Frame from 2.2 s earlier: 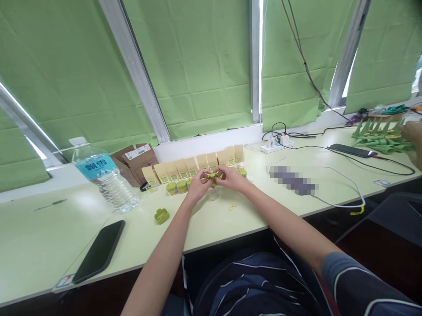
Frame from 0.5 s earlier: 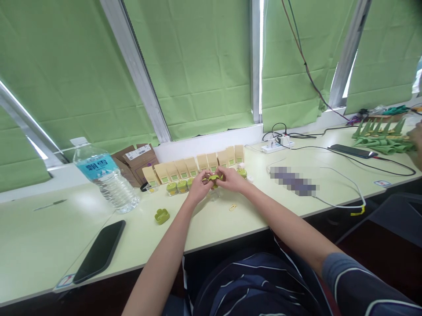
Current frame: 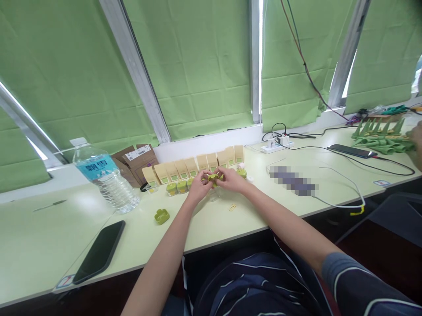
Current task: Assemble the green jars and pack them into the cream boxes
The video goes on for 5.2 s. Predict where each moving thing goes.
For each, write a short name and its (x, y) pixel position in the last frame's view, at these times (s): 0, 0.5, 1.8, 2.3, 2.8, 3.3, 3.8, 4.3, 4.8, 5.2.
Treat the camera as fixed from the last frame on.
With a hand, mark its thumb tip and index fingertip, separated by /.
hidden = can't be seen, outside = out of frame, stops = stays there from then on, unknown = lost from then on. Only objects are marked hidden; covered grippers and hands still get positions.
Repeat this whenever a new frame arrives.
right hand: (217, 181)/(215, 177) (216, 181)/(216, 178) (217, 182)/(216, 179) (217, 182)/(216, 179) (217, 182)/(216, 179) (217, 177)/(216, 176) (211, 179)/(211, 175) (215, 174)/(211, 172) (215, 174)/(211, 173) (215, 173)/(211, 169)

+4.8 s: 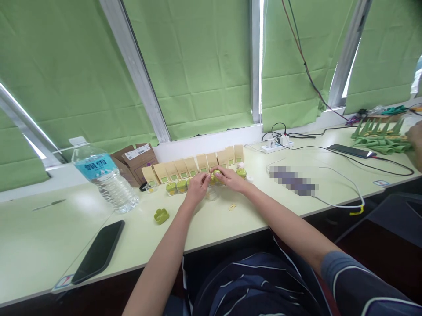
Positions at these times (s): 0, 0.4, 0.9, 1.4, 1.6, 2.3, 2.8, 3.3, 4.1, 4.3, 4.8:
small white round insert: hidden hidden hidden hidden hidden (243, 166) (244, 166) (244, 164) (222, 165) (215, 171) (214, 173)
small white round insert: (241, 165) (241, 165) (241, 165) (245, 177) (247, 181) (249, 180) (249, 180) (249, 180) hidden hidden hidden
left hand: (210, 175)/(210, 181) (214, 178)/(211, 170) (218, 184)/(217, 173) (218, 185)/(216, 173) (218, 184)/(216, 173) (218, 184)/(216, 173) (218, 184)/(216, 173) (218, 184)/(216, 173) (214, 182)/(213, 171) (212, 181)/(210, 170) (210, 180)/(209, 170)
right hand: (214, 174)/(211, 172) (214, 173)/(210, 169) (213, 175)/(211, 170) (235, 161)/(232, 159) (243, 160)/(239, 157) (248, 170)/(240, 163) (243, 168)/(242, 164) (244, 168)/(243, 162) (222, 168)/(221, 159) (216, 174)/(213, 163) (215, 175)/(212, 166)

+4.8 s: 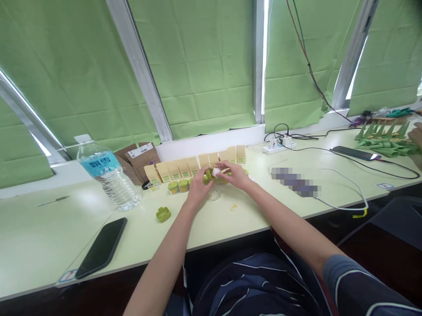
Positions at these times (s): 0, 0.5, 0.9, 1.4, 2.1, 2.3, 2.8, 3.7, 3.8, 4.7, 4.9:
right hand: (217, 175)/(214, 165) (216, 176)/(218, 168) (216, 176)/(218, 171) (215, 179)/(216, 173) (216, 176)/(214, 168) (215, 175)/(213, 168) (214, 177)/(212, 169) (213, 180)/(210, 173) stops

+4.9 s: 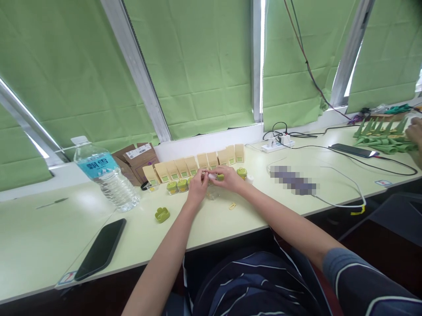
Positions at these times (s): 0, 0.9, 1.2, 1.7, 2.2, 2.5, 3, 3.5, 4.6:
left hand: (208, 173)/(210, 174) (214, 179)/(212, 168) (212, 180)/(212, 168) (213, 180)/(212, 168) (214, 180)/(212, 168) (214, 180)/(213, 168) (213, 180)/(212, 168) (207, 180)/(207, 168) (208, 179)/(207, 167)
right hand: (212, 179)/(207, 175) (214, 172)/(214, 168) (215, 172)/(215, 169) (215, 173)/(214, 170) (214, 174)/(213, 171) (214, 174)/(212, 171) (216, 172)/(213, 170) (212, 185)/(213, 186) (211, 194)/(209, 181)

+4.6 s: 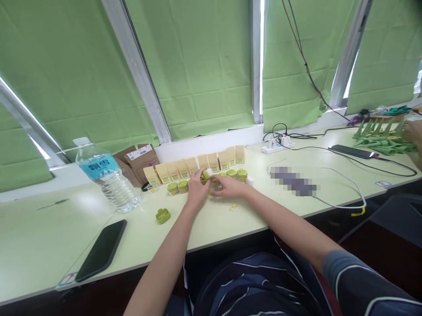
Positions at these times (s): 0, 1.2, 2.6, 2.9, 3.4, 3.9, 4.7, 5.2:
green jar lid: (205, 176) (212, 178) (210, 180) (210, 178) (211, 177) (214, 175) (161, 171) (159, 191)
clear jar base: (216, 187) (221, 175) (216, 172) (216, 173) (217, 177) (217, 176) (162, 173) (160, 195)
left hand: (208, 180)/(207, 168) (212, 183)/(215, 170) (217, 181)/(211, 165) (216, 182)/(213, 167) (212, 183)/(217, 171) (213, 181)/(217, 170) (170, 169)/(166, 165) (161, 192)/(161, 187)
right hand: (212, 195)/(210, 182) (216, 176)/(215, 170) (216, 174)/(215, 168) (214, 184)/(215, 168) (215, 185)/(215, 172) (215, 182)/(214, 169) (214, 184)/(213, 185) (214, 189)/(213, 190)

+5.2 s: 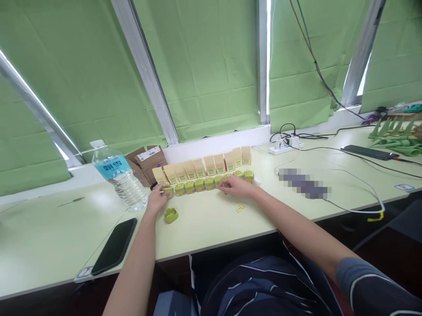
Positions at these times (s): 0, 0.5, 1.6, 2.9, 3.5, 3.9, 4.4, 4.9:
green jar lid: (171, 215) (171, 215) (171, 214) (221, 188) (222, 186) stops
small yellow clip: (240, 209) (240, 209) (240, 208) (228, 184) (225, 180) (225, 182) (224, 184) (224, 186)
left hand: (169, 192)/(169, 187) (170, 193)/(170, 189) (180, 208)/(174, 210) (223, 184)/(225, 184) (223, 190)/(223, 181) (224, 193)/(224, 182) (225, 193)/(224, 184) (224, 196)/(225, 184)
right hand: (221, 190)/(220, 191) (229, 205)/(228, 201) (239, 212)/(236, 208) (230, 195)/(229, 190) (226, 183)/(225, 180) (226, 185)/(225, 184) (226, 187)/(225, 186) (228, 190)/(226, 188)

